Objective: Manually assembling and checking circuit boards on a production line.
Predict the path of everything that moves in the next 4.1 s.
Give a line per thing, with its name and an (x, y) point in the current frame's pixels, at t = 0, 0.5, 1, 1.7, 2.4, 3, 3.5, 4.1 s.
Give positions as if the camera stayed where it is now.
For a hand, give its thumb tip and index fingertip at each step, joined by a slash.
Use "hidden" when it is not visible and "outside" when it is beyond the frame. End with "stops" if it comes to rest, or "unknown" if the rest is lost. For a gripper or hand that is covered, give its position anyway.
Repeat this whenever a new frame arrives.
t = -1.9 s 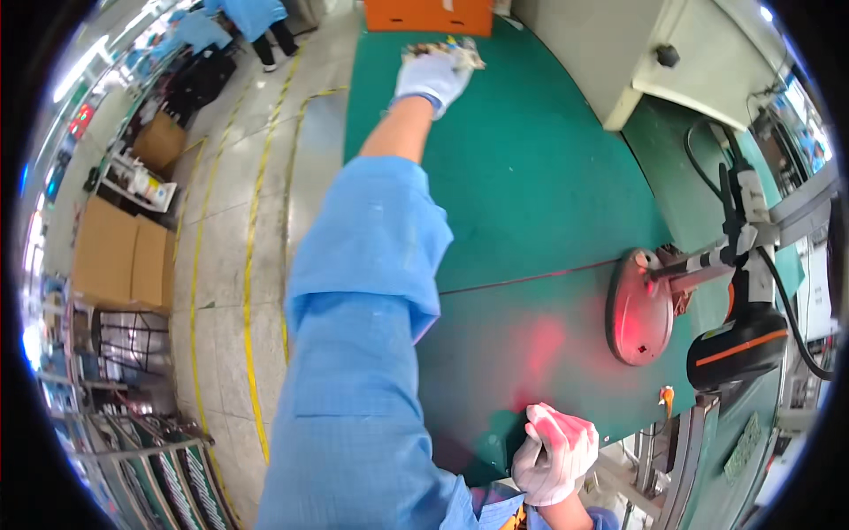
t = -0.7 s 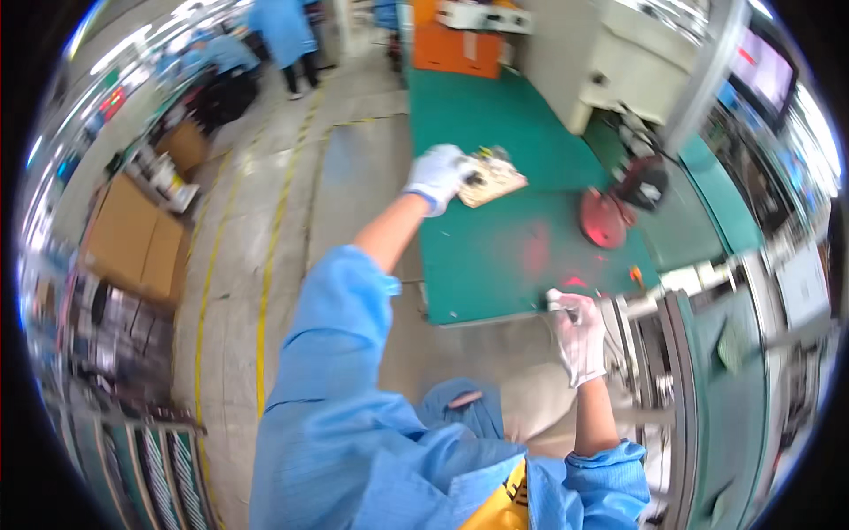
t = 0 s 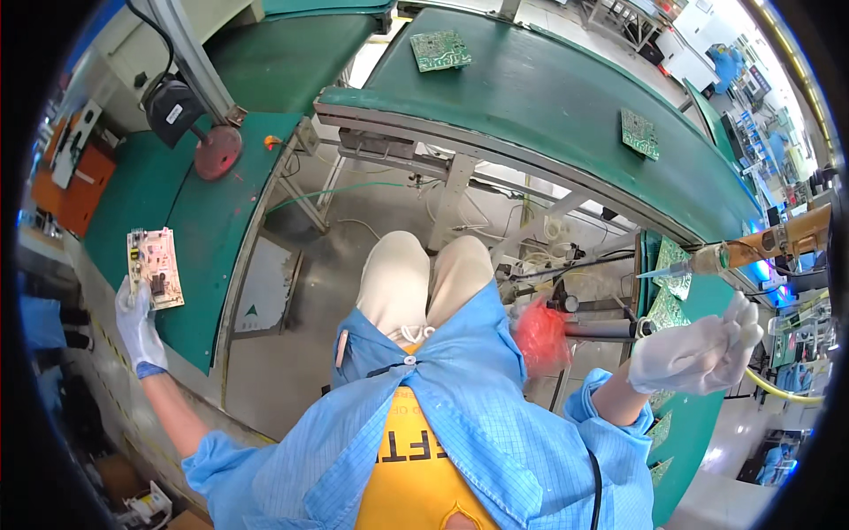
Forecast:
cream and green circuit board: (155, 269) (161, 245) (157, 247) (121, 279) (465, 249) (512, 256) (536, 284) (545, 288)
cream and green circuit board: (439, 50) (439, 50) (424, 33) (194, 255) stops
glue dispenser with blue nozzle: (723, 256) (723, 256) (723, 256) (723, 256) (723, 256) (708, 251) (700, 254) (700, 265)
small white wiping rag: hidden hidden hidden hidden hidden (686, 234) (661, 257) (663, 270)
left hand: (140, 282)/(134, 274) (150, 266)/(151, 258) (156, 257)/(161, 251) (135, 320)/(130, 289) (428, 218)/(458, 219) (460, 209)/(507, 223) (482, 240)/(508, 233) (484, 233)/(513, 233)
right hand: (715, 360)/(746, 337) (400, 54)/(436, 21) (428, 48)/(437, 25) (233, 244)/(203, 211) (770, 308)/(779, 283) (746, 214)/(704, 167) (736, 230)/(705, 173) (729, 259)/(713, 193)

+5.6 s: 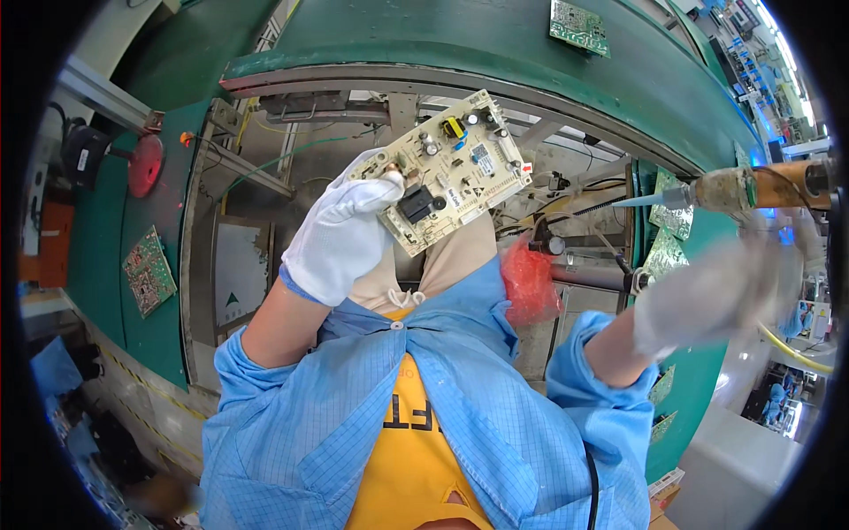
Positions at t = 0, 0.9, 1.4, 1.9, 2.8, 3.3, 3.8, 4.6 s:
cream and green circuit board: (451, 172) (426, 192) (340, 98) (194, 30) (159, 67) stops
cream and green circuit board: (149, 270) (149, 270) (149, 270) (149, 270) (149, 270) (149, 270) (155, 238) (289, 236)
glue dispenser with blue nozzle: (727, 189) (727, 189) (727, 189) (727, 189) (727, 189) (727, 189) (727, 189) (722, 212)
small white wiping rag: hidden (525, 197) (500, 216) (483, 257) (436, 242) (431, 249) hidden hidden
left hand: (385, 180)/(399, 154) (361, 187)/(379, 164) (294, 100)/(311, 85) (191, 46)/(183, 28) (422, 177)/(416, 147) (192, 262)/(150, 236) (169, 240)/(138, 227) (243, 262)/(268, 203)
right hand: (741, 250)/(766, 230) (528, 183)/(528, 178) (504, 216)/(497, 188) (481, 259)/(478, 233) (448, 216)/(435, 231) (426, 219)/(419, 234) (413, 270)/(410, 249) (778, 200)/(756, 146)

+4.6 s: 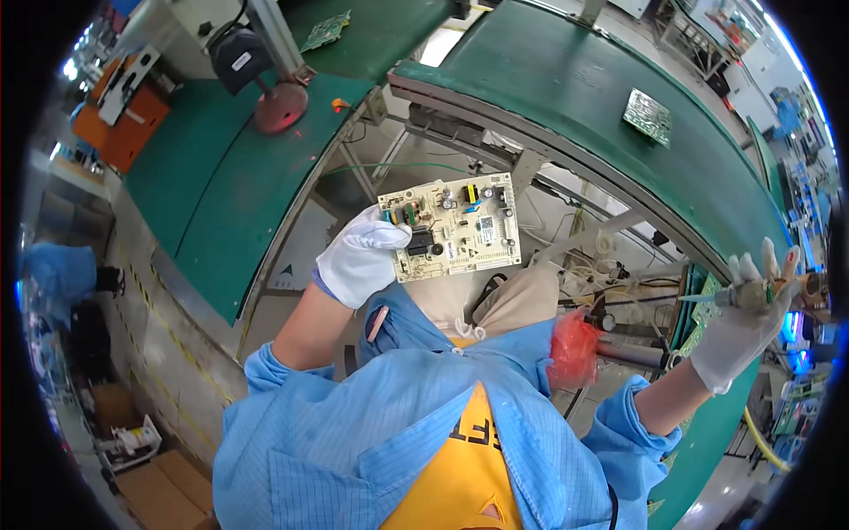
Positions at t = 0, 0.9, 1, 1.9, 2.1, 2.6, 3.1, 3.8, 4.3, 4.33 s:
cream and green circuit board: (451, 227) (258, 154) (257, 147) (374, 27) (384, 6) (341, 22) stops
cream and green circuit board: (647, 117) (647, 117) (647, 117) (647, 117) (647, 117) (647, 117) (645, 94) (434, 174) (261, 165) (261, 160)
glue dispenser with blue nozzle: (756, 295) (748, 229) (750, 226) (750, 241) (754, 270) (753, 286) (747, 302) (755, 280) (758, 261) (757, 256)
small white wiping rag: hidden hidden hidden hidden hidden (749, 260) (748, 271) (740, 259) (742, 245) (740, 240)
left hand: (398, 230)/(430, 193) (243, 168)/(256, 139) (243, 162)/(257, 134) (381, 45)/(381, 18) (387, 26)/(383, 6) (590, 96)/(589, 52) (640, 79)/(642, 88) (393, 184)/(409, 156) (247, 184)/(267, 147) (246, 180)/(265, 146)
right hand: (793, 286)/(786, 253) (783, 207)/(769, 170) (785, 208)/(770, 172) (787, 221)/(772, 190) (788, 250)/(778, 219) (793, 269)/(772, 231) (789, 281)/(766, 242) (793, 260)/(773, 222) (798, 239)/(779, 207) (797, 235)/(776, 204)

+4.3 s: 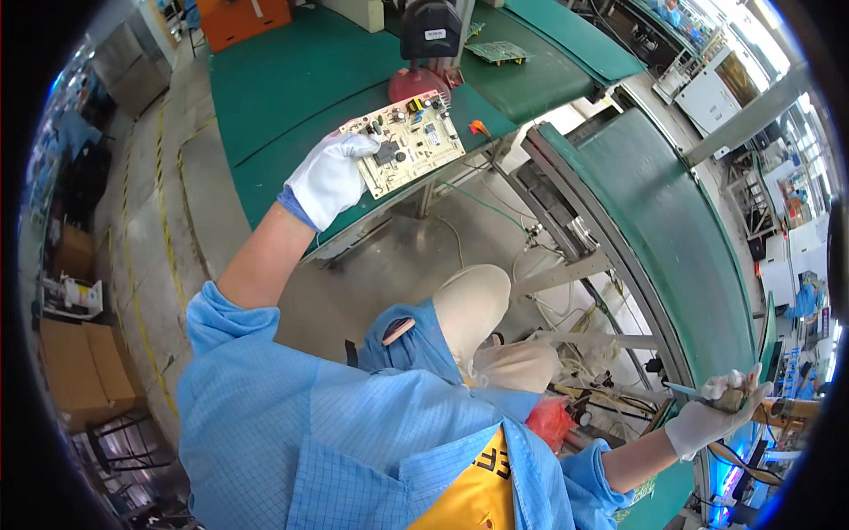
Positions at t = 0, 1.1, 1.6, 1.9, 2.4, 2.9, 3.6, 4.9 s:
cream and green circuit board: (405, 142) (552, 108) (496, 70) (484, 56) stops
cream and green circuit board: hidden hidden hidden hidden (673, 453) (668, 453) (712, 404) (456, 170)
glue dispenser with blue nozzle: (730, 400) (722, 410) (700, 440) (703, 454) (691, 435) (691, 435) (691, 435) (716, 445)
small white wiping rag: (723, 384) (719, 392) (715, 412) (720, 424) hidden hidden hidden hidden
left hand: (374, 148)/(401, 126) (539, 112)/(557, 94) (474, 72)/(486, 62) (556, 119)/(584, 105) (623, 347)/(643, 365) (595, 343)/(606, 351) (645, 359)/(665, 338) (450, 166)/(469, 157)
right hand: (764, 394)/(759, 368) (760, 409)/(759, 377) (744, 440)/(741, 404) (731, 467)/(739, 434) (667, 447)/(683, 458) (667, 421)/(679, 422) (721, 439)/(721, 435) (752, 448)/(761, 406)

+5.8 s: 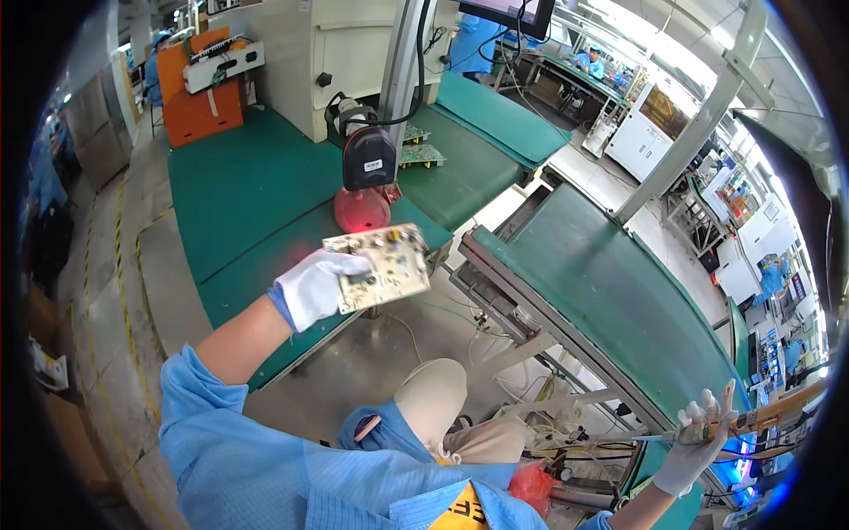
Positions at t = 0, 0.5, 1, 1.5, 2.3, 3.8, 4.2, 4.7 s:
cream and green circuit board: (378, 266) (480, 167) (447, 172) stops
cream and green circuit board: (643, 500) (643, 500) (643, 500) (649, 483) hidden (441, 309) (358, 262) (360, 255)
glue dispenser with blue nozzle: (698, 432) (698, 459) stops
left hand: (368, 263)/(388, 251) (480, 181)/(475, 157) (467, 211)/(434, 180) (492, 211)/(498, 186) (563, 403)/(579, 403) (429, 302)/(436, 292) (343, 250)/(359, 244) (343, 246)/(361, 240)
right hand: (735, 417)/(728, 388) (738, 450)/(738, 416) (653, 489)/(674, 481) (632, 487)/(648, 487) (656, 486)/(656, 490) (621, 461)/(624, 462) (625, 454)/(625, 463) (624, 454)/(623, 461)

